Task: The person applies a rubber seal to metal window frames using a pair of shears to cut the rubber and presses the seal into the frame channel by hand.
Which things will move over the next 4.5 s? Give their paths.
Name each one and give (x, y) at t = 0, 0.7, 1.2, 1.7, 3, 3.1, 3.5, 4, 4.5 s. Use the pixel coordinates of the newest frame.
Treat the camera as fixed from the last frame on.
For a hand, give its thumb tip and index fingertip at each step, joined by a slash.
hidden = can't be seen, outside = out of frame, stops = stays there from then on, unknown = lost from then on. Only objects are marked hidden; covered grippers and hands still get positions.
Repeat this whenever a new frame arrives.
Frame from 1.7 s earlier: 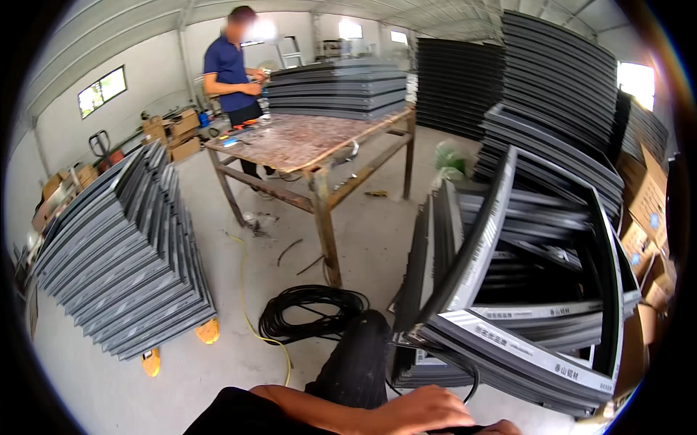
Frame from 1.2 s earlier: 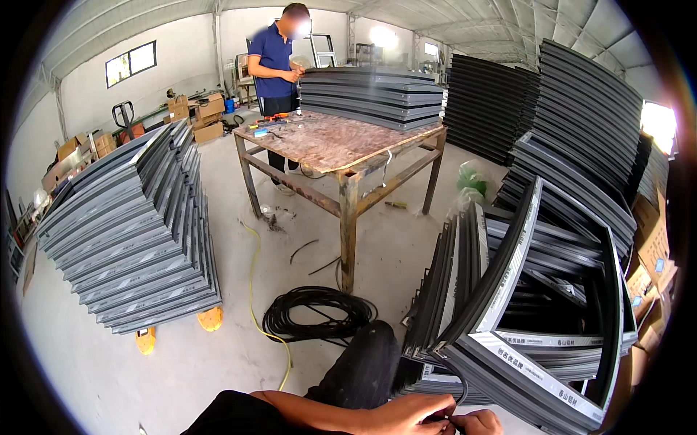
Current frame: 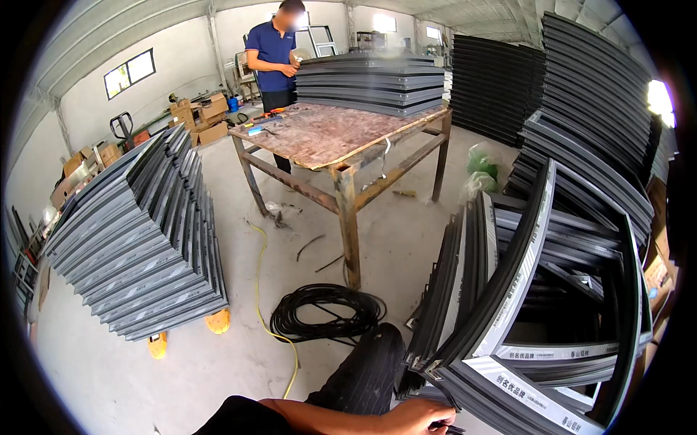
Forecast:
black rubber seal strip: (449, 405) (444, 402) (443, 412) (439, 410) (445, 400) (452, 405) (460, 430) (480, 430) (480, 421)
orange-handled shears: hidden outside outside (420, 434) outside outside outside outside outside
left hand: (440, 430)/(442, 423) (429, 431)/(432, 425) (424, 426)/(418, 423) (419, 428)/(419, 419) (435, 432)/(434, 425) outside/(447, 434) outside outside (439, 384)/(433, 394)

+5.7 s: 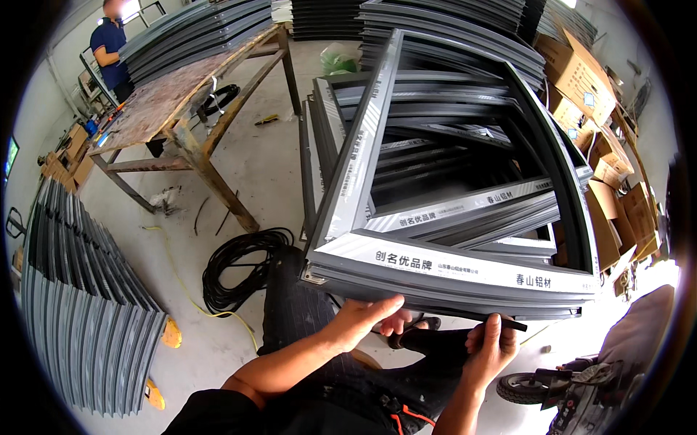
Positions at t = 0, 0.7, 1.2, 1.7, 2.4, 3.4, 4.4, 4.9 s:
black rubber seal strip: (425, 309) (424, 310) (428, 310) (442, 314) (451, 313) (454, 315) (445, 310) (442, 309)
left hand: (396, 300)/(405, 304) (452, 304)/(454, 319) (466, 307)/(464, 322) (470, 309)/(469, 320) (501, 309)/(497, 328) (491, 310)/(489, 329) (503, 314)/(498, 329) (418, 302)/(416, 311)
right hand: (496, 316)/(490, 319) (501, 315)/(498, 316) (497, 316)/(497, 317) (509, 317)/(515, 312) (515, 316)/(517, 314) (503, 321)/(498, 322) (514, 311)/(507, 321) (515, 311)/(513, 323)

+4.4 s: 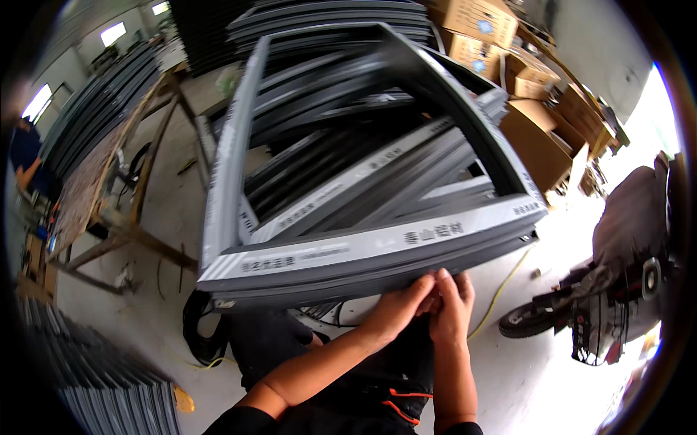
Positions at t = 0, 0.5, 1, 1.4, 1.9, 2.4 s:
black rubber seal strip: (370, 291) (367, 292) (344, 295) (335, 298) stops
orange-handled shears: (399, 402) (399, 402) (399, 402) (399, 402) (384, 388) (372, 360)
left hand: (434, 275)/(438, 291) (334, 294)/(339, 302) (230, 305)/(246, 319) (230, 320)/(245, 322) (227, 302)/(246, 312) (218, 293)/(222, 289)
right hand: (449, 267)/(446, 280) (452, 266)/(455, 279) (458, 262)/(460, 273) (406, 324)/(408, 324) (374, 391)/(381, 377) (361, 354)/(369, 336)

